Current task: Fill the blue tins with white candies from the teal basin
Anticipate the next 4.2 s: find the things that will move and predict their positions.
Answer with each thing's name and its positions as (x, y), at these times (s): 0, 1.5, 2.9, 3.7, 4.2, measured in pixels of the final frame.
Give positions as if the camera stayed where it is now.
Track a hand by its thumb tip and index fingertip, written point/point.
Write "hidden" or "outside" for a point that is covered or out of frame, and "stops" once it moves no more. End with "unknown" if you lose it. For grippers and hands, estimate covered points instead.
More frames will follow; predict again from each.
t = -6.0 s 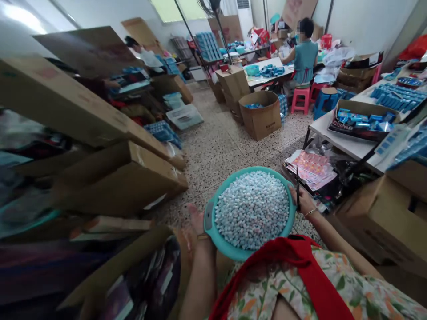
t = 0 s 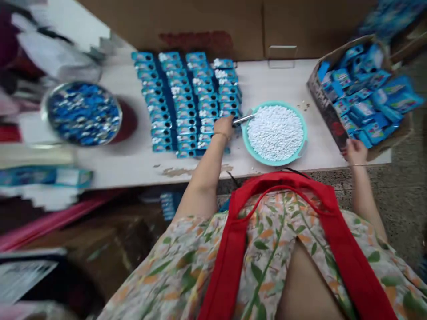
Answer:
narrow metal scoop: (243, 118) (245, 159) (239, 152) (261, 147) (270, 141)
blue candy tin: hidden hidden (348, 107) (303, 138) (300, 135)
left hand: (230, 131)/(231, 122) (249, 161)/(245, 161) (236, 159)/(236, 155) (263, 147)/(263, 144) (268, 144)/(266, 140)
right hand: (341, 143)/(342, 142) (295, 106)/(292, 106) (342, 128)/(347, 108) (301, 142)/(306, 135) (302, 141)/(300, 132)

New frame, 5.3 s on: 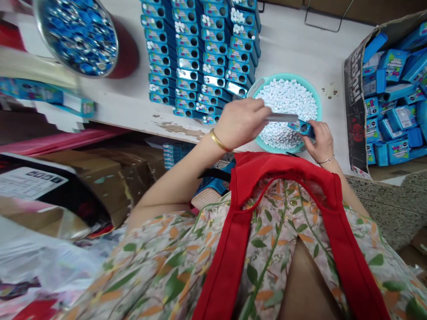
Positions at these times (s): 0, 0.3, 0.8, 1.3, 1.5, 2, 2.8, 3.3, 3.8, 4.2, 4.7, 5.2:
narrow metal scoop: (280, 117) (265, 124) (276, 121) (286, 121) (291, 123) (259, 124) (274, 121) (289, 123) (258, 120) (269, 125) (285, 124) (267, 110)
blue candy tin: (302, 128) (301, 128) (314, 126) (295, 123) (296, 125) (307, 123) (312, 124) (295, 124) (310, 121) (318, 122) (295, 123) (302, 123)
left hand: (262, 119)/(262, 120) (262, 128)/(264, 124) (268, 126)/(270, 122) (274, 121)/(276, 120) (279, 116)/(279, 123) (252, 128)/(254, 127) (269, 125)/(271, 119) (275, 118)/(279, 119) (252, 125)/(253, 122) (270, 127)/(272, 122) (273, 127)/(273, 124) (255, 119)/(257, 116)
right hand: (301, 134)/(304, 121) (302, 120)/(302, 114) (311, 133)/(319, 122) (296, 133)/(297, 119) (294, 133)/(296, 119) (314, 116)/(312, 108) (308, 133)/(315, 120) (292, 134)/(295, 120) (306, 132)/(315, 118) (312, 132)/(323, 120) (296, 134)/(298, 120) (300, 133)/(307, 119)

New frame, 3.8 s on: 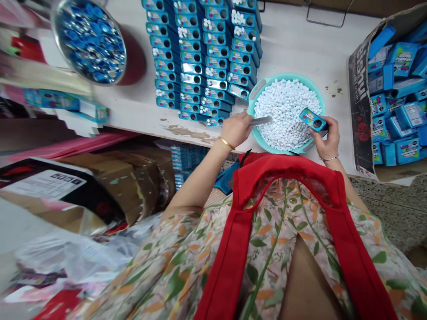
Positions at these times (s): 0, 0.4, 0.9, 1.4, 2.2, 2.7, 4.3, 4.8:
narrow metal scoop: (260, 121) (271, 125) (287, 125) (269, 111) (277, 123) (288, 125) (250, 117) (282, 124)
blue candy tin: (313, 120) (321, 121) (298, 123) (305, 122) (307, 124) (295, 124) (237, 99) (237, 99)
blue candy tin: hidden hidden hidden hidden hidden hidden (410, 94) (308, 126)
left hand: (254, 126)/(255, 123) (273, 127)/(274, 123) (274, 128)/(275, 125) (256, 120)/(259, 118) (268, 128)/(270, 122) (273, 123)/(274, 128) (242, 124)/(243, 119) (282, 128)/(285, 123)
right hand: (309, 132)/(317, 117) (315, 132)/(326, 119) (299, 135)/(301, 120) (303, 133)/(309, 119) (304, 134)/(310, 120) (292, 136)/(296, 121) (421, 95)/outside (314, 117)/(311, 115)

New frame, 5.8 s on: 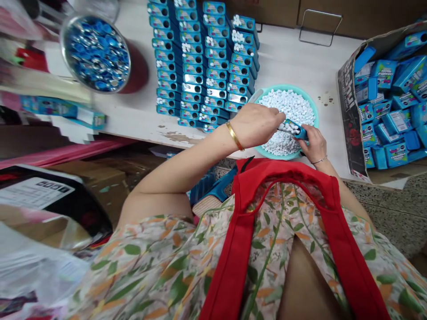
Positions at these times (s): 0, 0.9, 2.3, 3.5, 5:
narrow metal scoop: (287, 127) (275, 131) (272, 129) (288, 127) (293, 129)
blue candy tin: (294, 130) (316, 127) (314, 125) (296, 131) (297, 131)
left hand: (278, 126)/(276, 124) (277, 133)/(279, 129) (267, 135)/(269, 132) (273, 123)/(273, 128) (281, 125)/(280, 133)
right hand: (296, 139)/(297, 127) (311, 136)/(319, 126) (309, 136)/(318, 124) (296, 138)/(299, 127) (295, 139)/(298, 127)

